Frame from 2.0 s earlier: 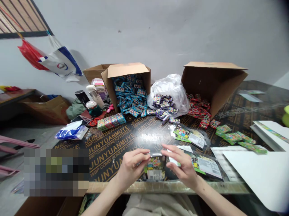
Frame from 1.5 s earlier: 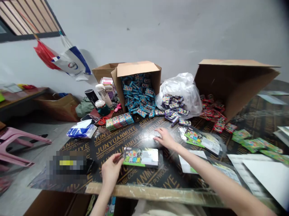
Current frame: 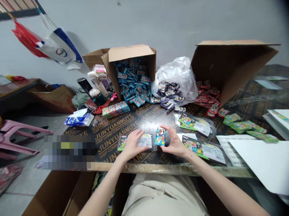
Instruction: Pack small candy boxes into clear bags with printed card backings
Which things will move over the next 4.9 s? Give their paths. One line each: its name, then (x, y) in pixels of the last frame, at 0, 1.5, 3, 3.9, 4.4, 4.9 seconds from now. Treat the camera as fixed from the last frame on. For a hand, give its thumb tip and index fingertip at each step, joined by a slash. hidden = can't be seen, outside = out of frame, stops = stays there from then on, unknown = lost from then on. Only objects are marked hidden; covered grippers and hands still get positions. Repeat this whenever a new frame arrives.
clear bag with printed card: (135, 143) (141, 141) (141, 142) (142, 138) (146, 142) (148, 141)
red candy box: (213, 110) (213, 110) (213, 110) (213, 110) (212, 107) (192, 109)
left hand: (150, 148)/(147, 132) (152, 147)/(148, 126) (150, 153)/(149, 130) (148, 145)/(144, 124) (152, 148)/(154, 130) (161, 140)/(158, 128)
right hand: (163, 145)/(160, 128) (163, 124)/(163, 113) (165, 144)/(161, 129) (161, 147)/(165, 125) (204, 110)/(214, 101) (193, 115)/(195, 104)

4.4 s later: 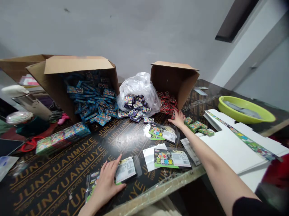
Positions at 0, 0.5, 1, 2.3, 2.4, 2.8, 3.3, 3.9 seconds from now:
clear bag with printed card: (113, 176) (113, 178) (101, 188) (128, 166) (133, 163) (122, 172) (113, 184) (119, 173)
red candy box: (173, 116) (158, 122) (129, 175) hidden hidden hidden hidden hidden
green candy box: (205, 131) (205, 131) hidden (207, 129) (208, 129) (175, 142) (142, 170) (143, 153)
left hand: (122, 182)/(121, 156) (130, 170)/(125, 153) (127, 170)/(130, 168) (130, 172)/(132, 154) (132, 171)/(137, 157) (141, 171)/(140, 152) (141, 184)/(141, 187) (128, 184)/(124, 154)
right hand: (169, 120)/(174, 110) (159, 129)/(159, 118) (138, 180)/(132, 158) (206, 130)/(208, 124) (207, 131)/(208, 125) (175, 150)/(179, 132) (142, 180)/(141, 150) (145, 163)/(143, 145)

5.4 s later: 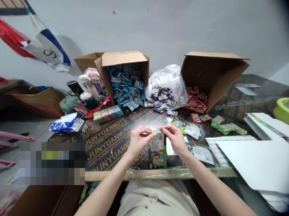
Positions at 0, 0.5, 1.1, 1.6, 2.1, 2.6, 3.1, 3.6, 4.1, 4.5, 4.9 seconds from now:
clear bag with printed card: (158, 149) (159, 150) (158, 150) (159, 152) (159, 151) (158, 150) (135, 145) (140, 146) (149, 155) stops
left hand: (154, 135)/(152, 134) (156, 135)/(154, 137) (153, 136)/(161, 135) (156, 138)/(162, 136) (155, 138)/(155, 140) (153, 136)/(155, 133) (146, 160)/(151, 146) (147, 135)/(148, 130) (145, 138)/(145, 138) (146, 143)/(146, 145) (142, 147)/(152, 145)
right hand: (163, 130)/(162, 130) (163, 132)/(161, 134) (167, 138)/(168, 139) (171, 130)/(173, 131) (156, 135)/(155, 127) (166, 125)/(164, 118) (181, 137)/(180, 138) (177, 133)/(176, 127) (155, 136)/(154, 129) (159, 141)/(158, 136) (163, 127)/(163, 126)

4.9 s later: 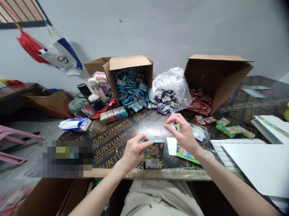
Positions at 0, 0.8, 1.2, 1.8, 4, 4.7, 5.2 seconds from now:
clear bag with printed card: (154, 154) (154, 154) (131, 121) (111, 111) stops
clear bag with printed card: (195, 132) (195, 132) (189, 129) hidden (166, 152) (157, 159) (160, 143)
left hand: (146, 145)/(156, 143) (153, 145)/(150, 141) (127, 128)/(128, 122) (122, 115)/(119, 108) unknown
right hand: (166, 126)/(167, 125) (151, 135)/(153, 131) (180, 128)/(185, 122) unknown

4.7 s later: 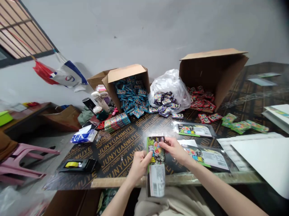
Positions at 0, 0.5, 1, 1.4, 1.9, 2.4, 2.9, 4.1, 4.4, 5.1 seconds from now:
clear bag with printed card: (156, 165) (160, 148) (160, 153) (156, 158) (155, 160) (155, 160) (138, 152) (140, 155) stops
blue candy box: hidden hidden hidden hidden hidden hidden hidden (135, 130) (149, 145) (162, 151)
left hand: (152, 151)/(147, 164) (158, 156)/(161, 155) (155, 147)/(157, 143) (147, 146)/(151, 146) (151, 154)/(151, 152) (150, 156)/(152, 155) (123, 147)/(121, 146) (136, 132)/(134, 130) (145, 138)/(144, 130) (152, 165)/(149, 140)
right hand: (158, 147)/(157, 147) (163, 147)/(160, 140) (166, 132)/(163, 135) (163, 143)/(159, 142) (162, 153)/(156, 148) (165, 157)/(158, 149) (150, 135)/(149, 129) (139, 135)/(136, 124) (153, 152)/(145, 133) (165, 162)/(163, 142)

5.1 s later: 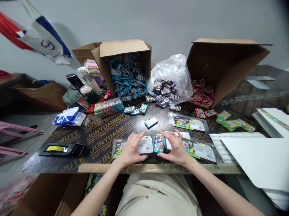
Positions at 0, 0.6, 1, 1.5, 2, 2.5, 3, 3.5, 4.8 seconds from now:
clear bag with printed card: (135, 147) (138, 142) (135, 143) (130, 146) (137, 145) (140, 139) (137, 142) (129, 147) (141, 140)
purple candy box: (175, 107) (175, 107) (172, 107) (155, 132) (160, 136) (155, 135) hidden hidden hidden
red candy box: (200, 113) (200, 113) (200, 113) (200, 113) (200, 113) (200, 113) (200, 110) (153, 137) (160, 139)
left hand: (146, 155)/(146, 131) (148, 149)/(145, 126) (146, 153)/(148, 133) (156, 133)/(155, 137) (142, 154)/(145, 133) (143, 147)/(141, 126) (142, 147)/(143, 131) (157, 135)/(156, 141) (142, 149)/(143, 132)
right hand: (161, 154)/(160, 134) (160, 134)/(160, 121) (174, 109)/(174, 101) (157, 134)/(157, 119) (162, 144)/(160, 128) (158, 149)/(161, 127) (199, 110)/(204, 106) (158, 139)/(158, 124) (164, 147)/(162, 126)

